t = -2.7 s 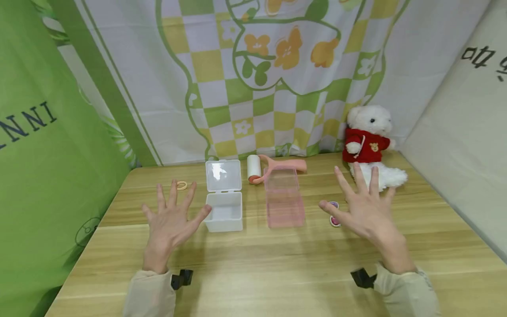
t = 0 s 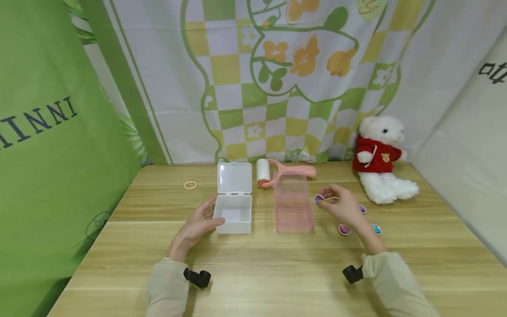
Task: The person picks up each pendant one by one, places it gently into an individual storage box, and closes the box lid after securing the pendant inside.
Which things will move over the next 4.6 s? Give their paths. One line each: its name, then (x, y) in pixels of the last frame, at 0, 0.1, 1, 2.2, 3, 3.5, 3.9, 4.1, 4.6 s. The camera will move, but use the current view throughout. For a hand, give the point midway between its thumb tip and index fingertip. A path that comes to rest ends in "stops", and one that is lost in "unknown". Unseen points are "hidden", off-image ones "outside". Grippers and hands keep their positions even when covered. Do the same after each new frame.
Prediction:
purple gem pendant: (319, 200) (309, 197) (259, 199) (226, 216) hidden hidden hidden hidden hidden
right hand: (320, 196) (310, 194) (260, 197) (230, 214) (230, 220) (231, 217) (240, 200) (259, 194) (293, 197)

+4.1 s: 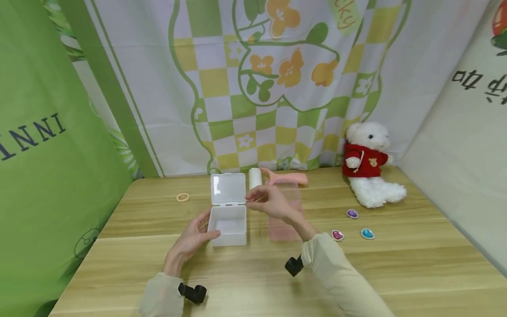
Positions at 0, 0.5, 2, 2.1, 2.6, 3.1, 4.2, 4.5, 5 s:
purple gem pendant: (352, 214) (352, 214) (350, 213) (351, 213) (350, 214) (344, 212) (291, 198) (270, 205) (242, 211)
right hand: (251, 202) (285, 203) (352, 208) (352, 209) (350, 213) (346, 210) (294, 194) (274, 200) (244, 208)

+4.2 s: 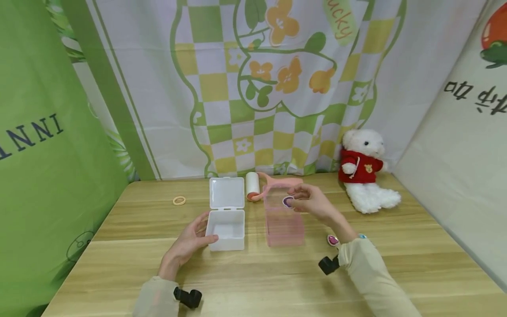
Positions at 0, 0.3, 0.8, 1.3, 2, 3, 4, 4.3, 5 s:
purple gem pendant: (288, 202) (267, 209) (239, 215) (223, 221) (223, 228) (228, 235) stops
left hand: (219, 223) (219, 223) (219, 223) (219, 223) (219, 222) (219, 222) (250, 206) (277, 212) (277, 220)
right hand: (291, 198) (271, 204) (242, 211) (226, 218) (225, 227) (230, 227) (271, 198) (306, 207) (359, 226)

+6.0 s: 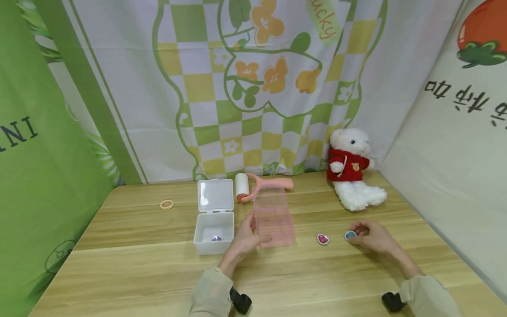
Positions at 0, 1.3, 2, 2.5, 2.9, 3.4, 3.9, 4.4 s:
turquoise gem pendant: (351, 235) (318, 211) (282, 207) (264, 221) (264, 228) (263, 231) stops
right hand: (351, 235) (319, 206) (283, 203) (266, 216) (266, 224) (267, 229) stops

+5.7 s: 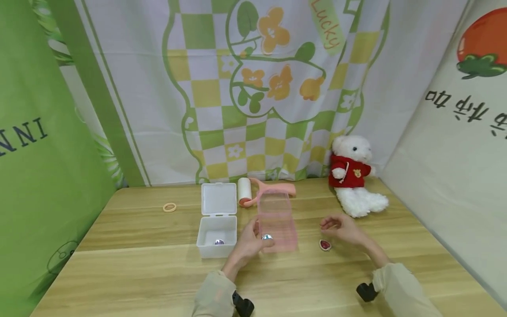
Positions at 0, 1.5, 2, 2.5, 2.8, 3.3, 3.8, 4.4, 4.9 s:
magenta gem pendant: (325, 245) (326, 237) (317, 220) (301, 211) (286, 216) (277, 228) (278, 237) stops
left hand: (272, 227) (272, 227) (272, 227) (272, 227) (271, 227) (270, 227) (271, 226) (271, 227) (267, 214)
right hand: (323, 227) (326, 233) (318, 216) (301, 208) (288, 213) (279, 225) (282, 233) (282, 233) (266, 217)

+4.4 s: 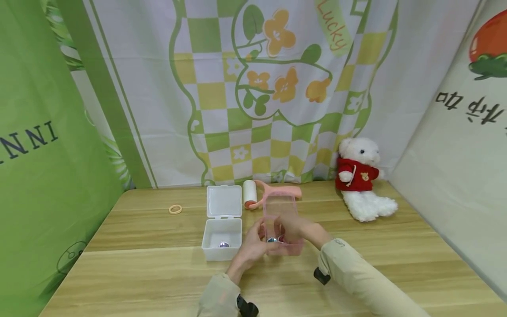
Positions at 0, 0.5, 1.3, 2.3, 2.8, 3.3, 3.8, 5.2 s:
left hand: (276, 229) (272, 217) (216, 231) (217, 230) (209, 222) (213, 229) (212, 215) (278, 229)
right hand: (287, 237) (271, 220) (246, 202) (243, 212) (240, 226) (240, 234) (245, 222) (297, 203)

